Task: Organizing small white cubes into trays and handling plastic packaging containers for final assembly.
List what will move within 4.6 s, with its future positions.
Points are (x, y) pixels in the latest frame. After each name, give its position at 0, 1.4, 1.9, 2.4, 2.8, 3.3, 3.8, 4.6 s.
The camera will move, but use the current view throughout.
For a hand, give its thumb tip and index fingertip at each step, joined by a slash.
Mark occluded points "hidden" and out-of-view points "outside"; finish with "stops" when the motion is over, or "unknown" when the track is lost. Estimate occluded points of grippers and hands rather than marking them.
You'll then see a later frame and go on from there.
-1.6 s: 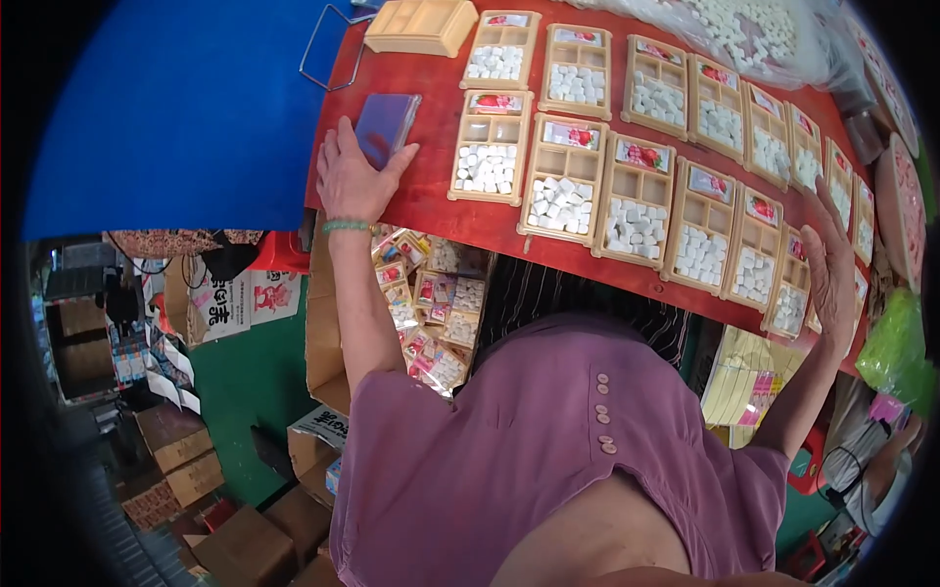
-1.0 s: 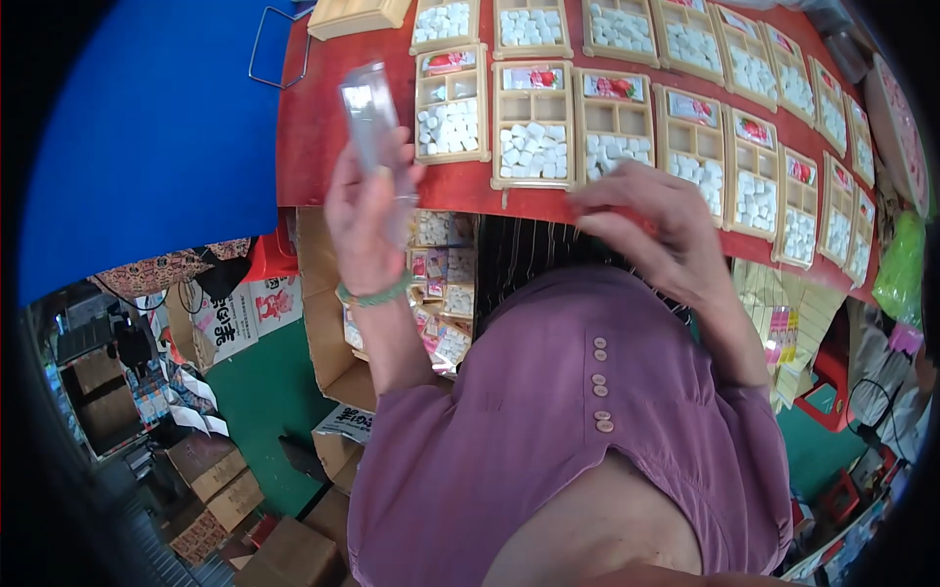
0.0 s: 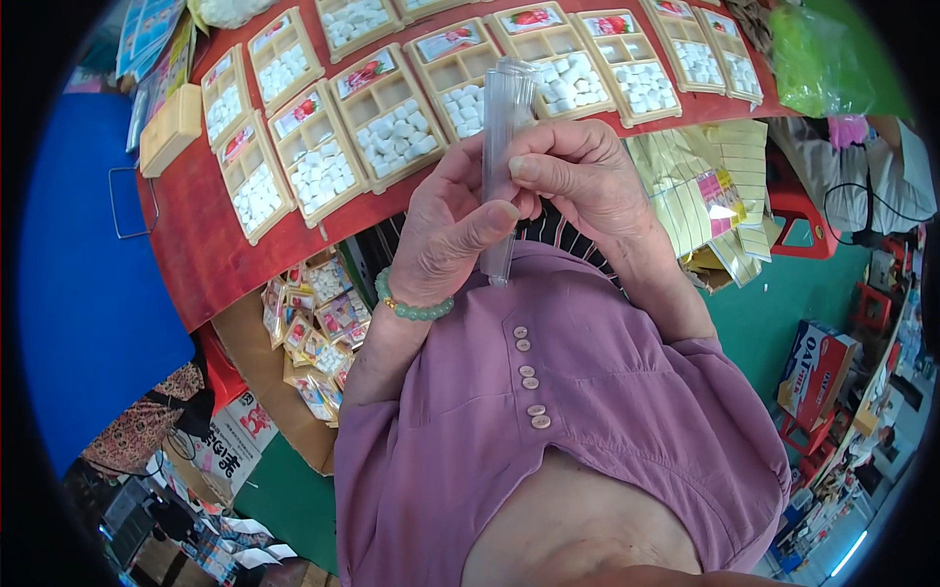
stack of clear plastic lids: (504, 169) (658, 137) (683, 126) (685, 127) (676, 138) (668, 139) (667, 139) (660, 101)
clear plastic lid: hidden (676, 154) (714, 153) (750, 79) (719, 65) (717, 60) (714, 45) (750, 63)
left hand: (500, 214)/(507, 134) (664, 178)/(655, 106) (700, 180)/(667, 75) (712, 184)/(661, 80) (693, 192)/(656, 96) (696, 196)/(643, 101) (697, 195)/(643, 104) (679, 119)/(666, 91)
right hand: (515, 160)/(501, 166) (691, 177)/(673, 186) (730, 171)/(723, 140) (783, 93)/(781, 79) (748, 58)/(746, 52) (742, 54)/(750, 45) (707, 49)/(720, 26) (666, 166)/(665, 143)

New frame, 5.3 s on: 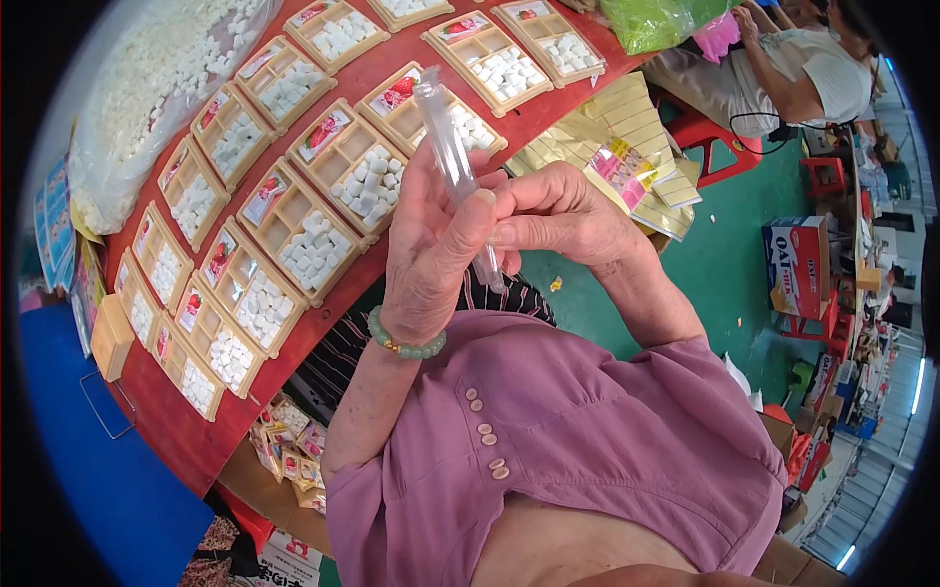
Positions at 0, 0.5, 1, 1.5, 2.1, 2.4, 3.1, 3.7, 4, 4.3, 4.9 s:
stack of clear plastic lids: (457, 176) (476, 181) (485, 191) (485, 184) (451, 181) (472, 174) (400, 187) (398, 175) (395, 189) (381, 183) (426, 181)
clear plastic lid: hidden hidden hidden (513, 183) (498, 165) (516, 150) (513, 100) hidden hidden hidden (448, 176)
left hand: (482, 193)/(461, 136) (511, 215)/(458, 140) (522, 226)/(471, 143) (522, 208)/(469, 138) (490, 203)/(440, 136) (505, 214)/(430, 136) (427, 210)/(405, 147) (412, 187)/(393, 130) (395, 197)/(384, 138) (375, 194)/(375, 136) (499, 216)/(401, 135)
right hand: (495, 234)/(475, 236) (511, 244)/(497, 237) (528, 249)/(516, 243) (534, 222)/(521, 208) (536, 197)/(526, 197) (541, 179)/(527, 187) (566, 87)/(554, 78) (452, 224)/(435, 198) outside outside (468, 210)/(444, 194)

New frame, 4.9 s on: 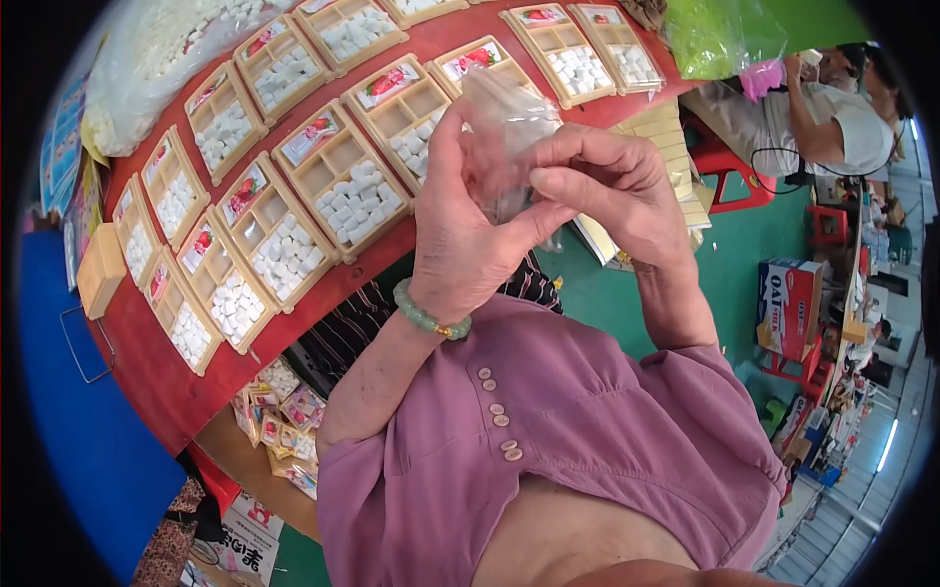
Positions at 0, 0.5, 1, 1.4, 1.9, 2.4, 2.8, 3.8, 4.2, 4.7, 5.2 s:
stack of clear plastic lids: (502, 154) (513, 190) (523, 209) (516, 219) (518, 197) (491, 201) (489, 201) (480, 206) (478, 206) (470, 193) (411, 200)
clear plastic lid: (526, 154) (558, 192) (561, 221) (573, 224) (598, 168) (564, 61) (565, 62) (550, 56) stops
left hand: (570, 203)/(476, 104) (574, 237)/(498, 135) (569, 261)/(513, 141) (561, 266)/(537, 166) (565, 240)/(530, 151) (539, 245)/(508, 159) (536, 247)/(512, 163) (517, 247)/(496, 158) (516, 241)/(493, 154) (516, 214)/(485, 143) (450, 207)/(430, 146)
right hand: (544, 191)/(520, 171) (575, 197)/(574, 201) (566, 235)/(571, 224) (584, 217)/(586, 209) (623, 140)/(618, 114) (589, 21)/(584, 14) (581, 23)/(583, 14) (534, 29)/(551, 10) (531, 39)/(559, 15) (543, 178)/(521, 121) (549, 129)/(542, 81)

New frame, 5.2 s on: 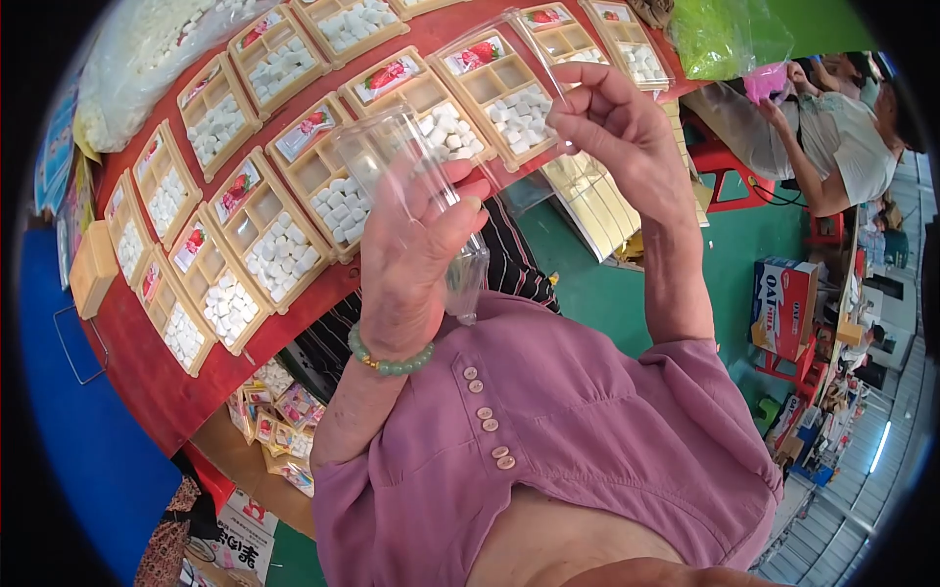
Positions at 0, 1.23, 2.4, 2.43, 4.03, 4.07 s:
stack of clear plastic lids: (411, 198) (404, 198) (376, 196) (373, 198) (390, 214) (389, 214)
left hand: (452, 206)/(431, 141) (440, 222)/(422, 149) (333, 204)/(428, 145) (331, 212)/(423, 150) (454, 241)/(421, 155) (456, 244)/(421, 157)
right hand: (556, 127)/(550, 77) (543, 78)/(545, 58) (416, 295)/(413, 273) (413, 302)/(410, 285) (479, 260)/(474, 266) (486, 254)/(484, 263)

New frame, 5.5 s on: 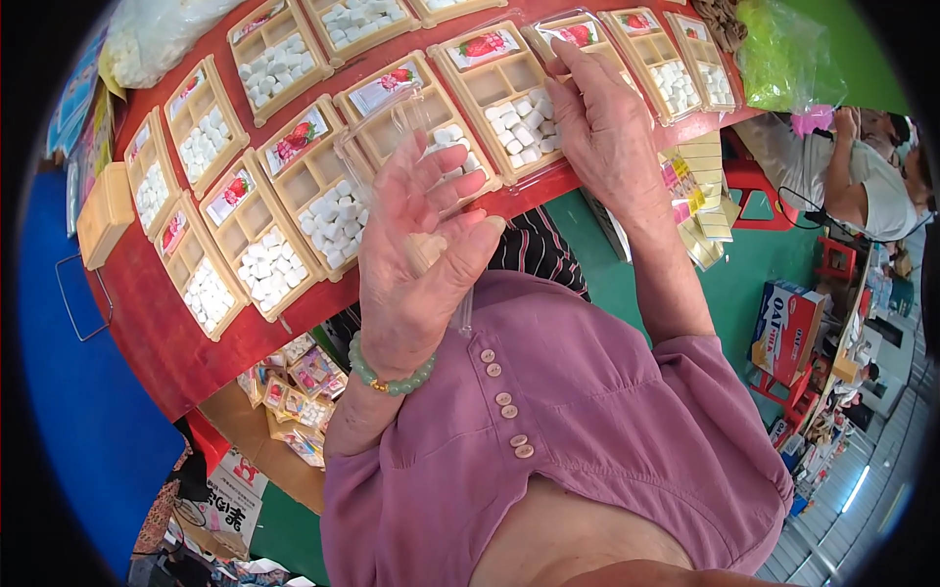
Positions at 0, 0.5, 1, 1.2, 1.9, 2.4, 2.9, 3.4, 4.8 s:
stack of clear plastic lids: (414, 203) (422, 193) (393, 206) (396, 210) (406, 227) (366, 218) (360, 208) (358, 207) (306, 265)
left hand: (493, 227)/(419, 134) (499, 229)/(431, 130) (468, 243)/(413, 142) unknown
right hand: (553, 84)/(556, 44) (554, 79)/(547, 52) (511, 97)/(528, 45) (474, 131)/(512, 59) (479, 113)/(495, 50) (397, 337)/(401, 307) (400, 301)/(394, 305) (412, 290)/(395, 280) (469, 128)/(470, 69)

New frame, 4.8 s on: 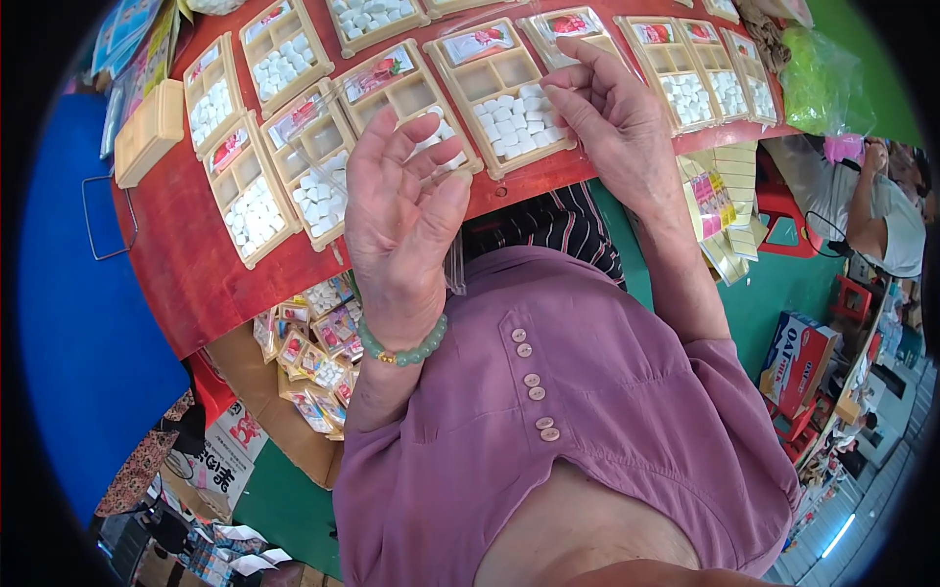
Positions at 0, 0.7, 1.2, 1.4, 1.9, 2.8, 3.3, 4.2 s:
stack of clear plastic lids: (385, 183) (391, 192) (362, 181) (360, 175) (398, 143) (395, 120) (396, 123) (511, 88)
clear plastic lid: (502, 100) (515, 100) (513, 68) stops
left hand: (455, 181)/(392, 107) (446, 189)/(393, 110) (304, 213)/(387, 115) (304, 204)/(376, 106) (369, 176)/(312, 125) (404, 158)/(357, 110) (395, 160)/(367, 113) (442, 158)/(443, 101)
right hand: (554, 93)/(558, 44) (548, 86)/(544, 54) (514, 142)/(510, 90) (431, 311)/(400, 204) (457, 138)/(444, 63) (446, 130)/(439, 87) (445, 148)/(436, 109) (536, 90)/(523, 71)

